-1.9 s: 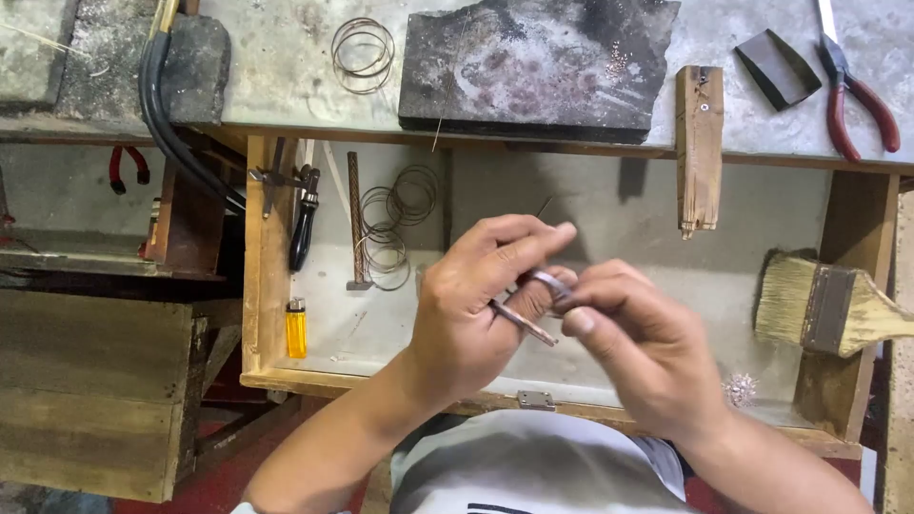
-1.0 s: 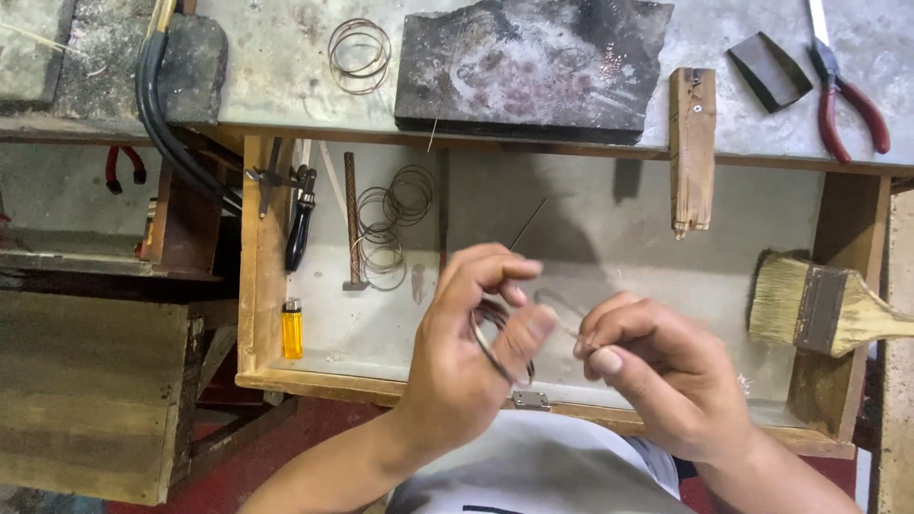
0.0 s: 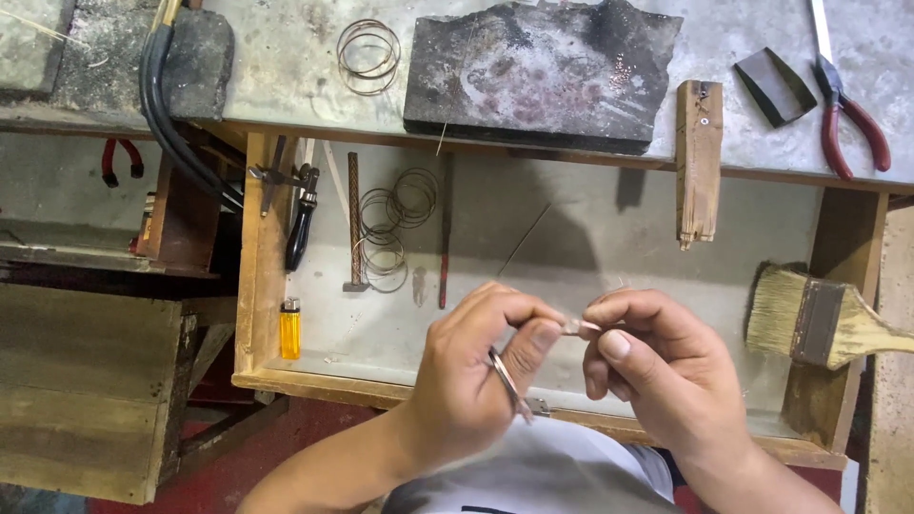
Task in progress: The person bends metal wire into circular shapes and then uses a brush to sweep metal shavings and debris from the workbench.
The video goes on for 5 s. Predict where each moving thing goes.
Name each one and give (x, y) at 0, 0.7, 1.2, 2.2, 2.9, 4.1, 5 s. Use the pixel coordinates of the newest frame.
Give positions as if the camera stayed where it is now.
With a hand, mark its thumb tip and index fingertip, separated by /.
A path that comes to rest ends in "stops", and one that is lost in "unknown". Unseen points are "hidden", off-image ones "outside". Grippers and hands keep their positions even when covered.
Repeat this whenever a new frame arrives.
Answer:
metal wire ring: (576, 327) (360, 50) hidden hidden hidden hidden hidden
metal wire ring: (510, 384) (411, 203) (521, 322) (561, 319) hidden hidden hidden
metal wire ring: (507, 384) (408, 202) (514, 318) (506, 346) (474, 198) (581, 332) hidden
left hand: (548, 329)/(558, 324) (412, 143)/(415, 120) (535, 289)/(540, 254) (534, 340)/(544, 313) (481, 202)/(485, 195) (565, 339)/(570, 329) (380, 169)/(380, 173)
right hand: (611, 340)/(597, 320) (591, 332)/(581, 298) (550, 347)/(535, 342) (607, 329)/(588, 321) (577, 316)/(569, 273) (612, 347)/(592, 346) (628, 329)/(615, 291)

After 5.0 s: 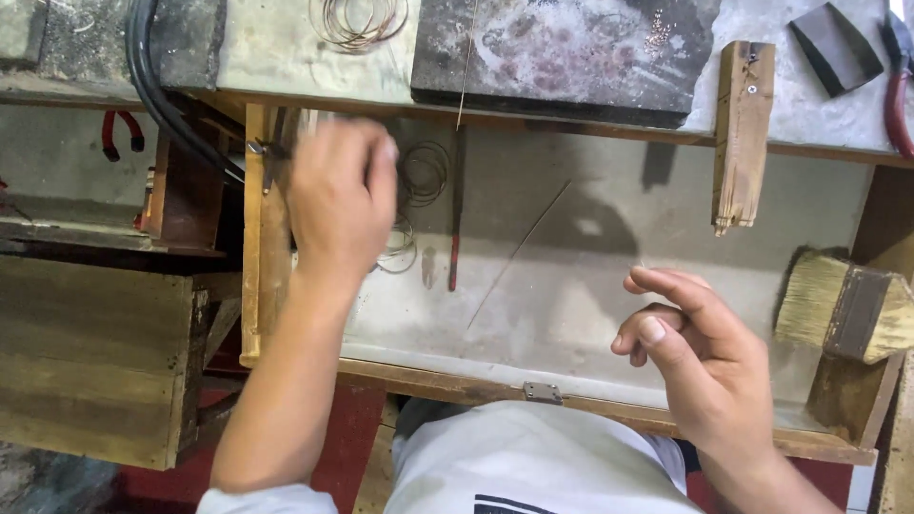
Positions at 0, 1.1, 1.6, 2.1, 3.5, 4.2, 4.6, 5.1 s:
metal wire ring: hidden (439, 250) (567, 330) (571, 311) (532, 237) hidden hidden hidden
metal wire ring: hidden (432, 244) (526, 289) (499, 289) (462, 344) (530, 318) (575, 300) (595, 333)
metal wire ring: hidden (428, 244) (518, 284) (499, 289) (456, 349) (521, 323) (507, 359) (502, 392)
metal wire ring: hidden (424, 242) (513, 281) (496, 291) (450, 355) (514, 330) (499, 365) (491, 400)
left hand: (383, 141)/(383, 146) (428, 270)/(426, 269) (508, 327)/(514, 320) (485, 312)/(483, 317) (496, 260)/(507, 246) (567, 252)/(575, 241) (570, 298)/(578, 265) (589, 343)/(588, 342)
right hand: (651, 322)/(638, 279) (621, 321)/(607, 284) (594, 308)/(592, 296) (611, 316)/(617, 310) (639, 336)/(649, 284) (551, 345)/(549, 318) (618, 326)/(606, 322) (607, 336)/(610, 326)

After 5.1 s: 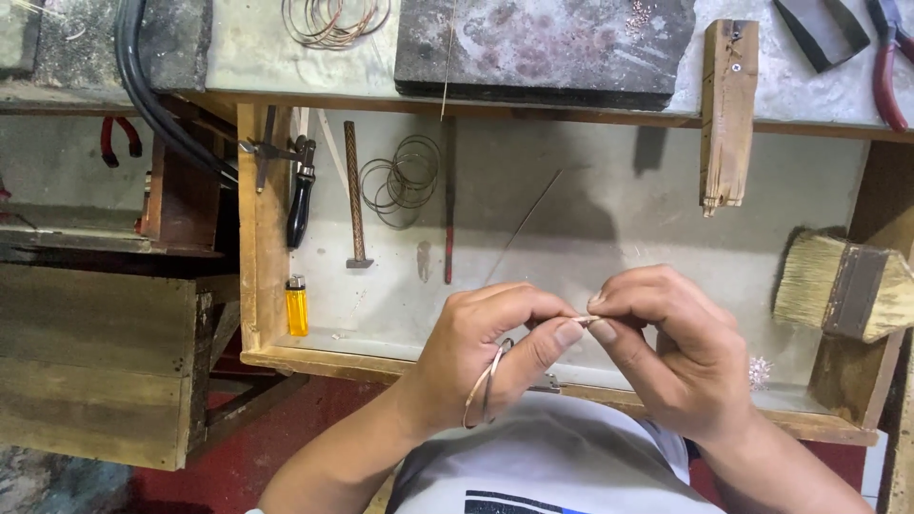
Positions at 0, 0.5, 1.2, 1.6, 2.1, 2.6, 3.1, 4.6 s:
metal wire ring: (583, 320) (587, 330) (582, 301) hidden hidden hidden hidden hidden
metal wire ring: (491, 380) (500, 394) (491, 384) (361, 165) (525, 302) (581, 287) (599, 315) hidden
metal wire ring: (480, 388) (490, 400) (478, 396) (355, 170) (513, 311) (482, 357) (495, 388) (533, 310)
left hand: (574, 328)/(576, 328) (579, 337)/(581, 349) (557, 324)/(570, 309) (362, 66)/(365, 63) (553, 234)/(553, 203) (554, 284)/(570, 266) (583, 333)/(585, 306) (568, 243)/(579, 231)
right hand: (596, 323)/(599, 312) (601, 334)/(600, 326) (624, 328)/(630, 275) (646, 312)/(647, 270) (542, 334)/(543, 304) (625, 302)/(616, 297) (637, 325)/(637, 312) (555, 324)/(557, 319)

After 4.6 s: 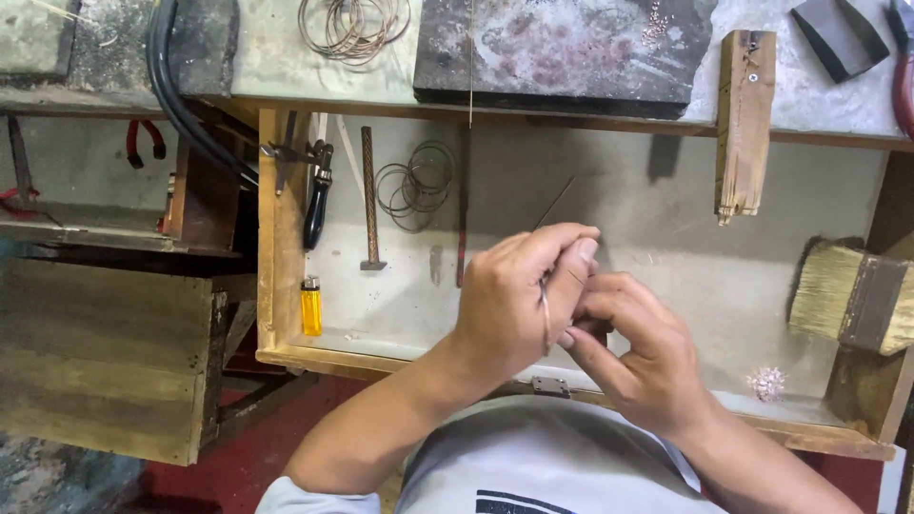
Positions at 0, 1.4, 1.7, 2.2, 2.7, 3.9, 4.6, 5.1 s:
metal wire ring: (546, 314) (624, 319) (571, 246) hidden hidden hidden hidden hidden
metal wire ring: hidden hidden hidden hidden hidden (572, 308) (593, 290) (599, 328)
metal wire ring: hidden hidden hidden hidden hidden (535, 331) (547, 373) (549, 390)
metal wire ring: hidden hidden hidden hidden hidden (531, 330) (542, 374) (539, 393)
left hand: (582, 248)/(592, 237) (595, 320)/(607, 306) (549, 264)/(560, 250) (369, 140)/(379, 125) (419, 192)/(427, 137) (518, 305)/(534, 287) (563, 326)/(579, 311) (583, 345)/(595, 321)
right hand: (567, 329)/(569, 323) (643, 336)/(647, 326) (648, 327)/(657, 292) (644, 322)/(638, 299) (618, 330)/(607, 308) (622, 321)/(610, 314) (644, 300)/(631, 247) (608, 341)/(612, 330)

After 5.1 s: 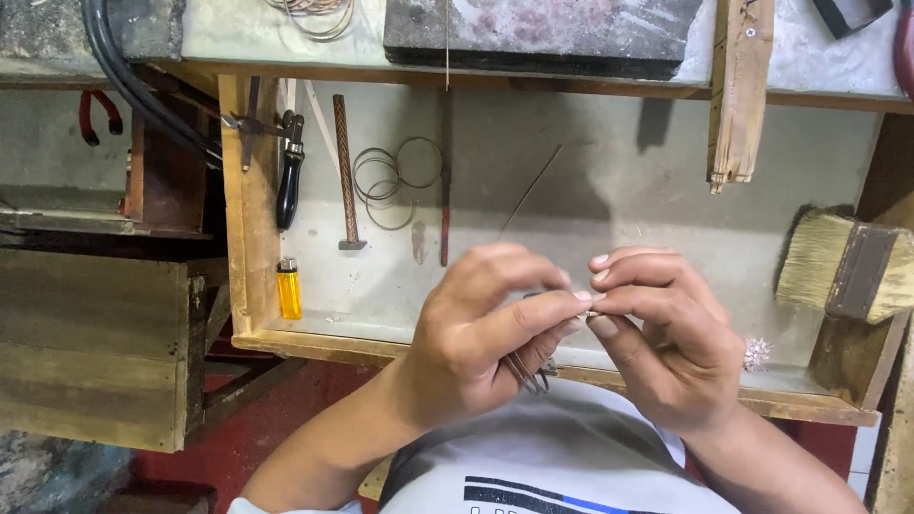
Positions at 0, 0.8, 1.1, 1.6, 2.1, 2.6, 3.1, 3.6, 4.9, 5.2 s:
metal wire ring: (534, 371) (367, 157) (463, 223) (530, 305) (574, 271) (584, 276) (595, 309) (586, 317) stops
metal wire ring: (524, 374) (363, 157) (460, 226) (525, 305) (495, 336) (512, 367) (534, 384) (521, 389) (523, 384) (514, 383)
left hand: (570, 323)/(583, 296) (355, 46)/(357, 24) (479, 149)/(484, 121) (560, 228)/(576, 208) (553, 271)/(564, 213) (561, 301)/(579, 279) (573, 313)/(586, 301) (572, 329)/(569, 332) (571, 342)/(586, 336) (569, 337)/(578, 326)
right hand: (596, 317)/(600, 306) (621, 298)/(615, 270) (579, 301)/(580, 263) (550, 329)/(551, 311) (628, 301)/(617, 298) (635, 328)/(627, 287) (608, 320)/(614, 310) (591, 334)/(594, 320) (609, 334)/(610, 328) (610, 334)/(606, 321)

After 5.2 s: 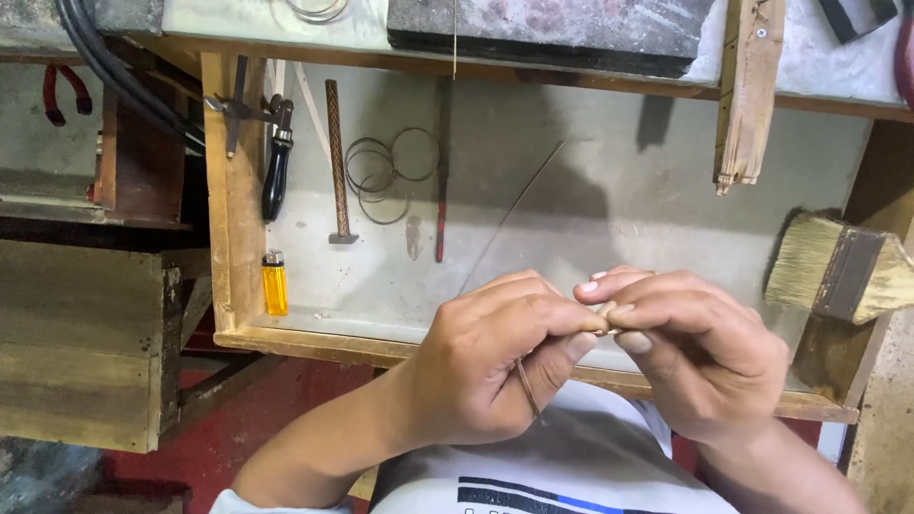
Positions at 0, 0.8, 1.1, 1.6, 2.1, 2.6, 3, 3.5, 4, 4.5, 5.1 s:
metal wire ring: (530, 390) (526, 272) (525, 235) (583, 301) (620, 291) (595, 337) (599, 350) (569, 290) hidden hidden hidden
bunch of metal wire rings: (376, 177) (376, 177) (376, 177) (376, 177) (376, 177) (376, 177) (376, 177) (376, 177) (376, 177) (369, 162) (441, 197)
right hand: (623, 338)/(619, 324) (629, 297)/(624, 256) (577, 315)/(585, 265) (612, 323)/(621, 293) (655, 289)/(652, 265) (622, 357)/(621, 334) (619, 364)/(613, 348) (634, 316)/(652, 260) (651, 294)/(650, 255) (624, 297)/(616, 263) (606, 296)/(597, 271)

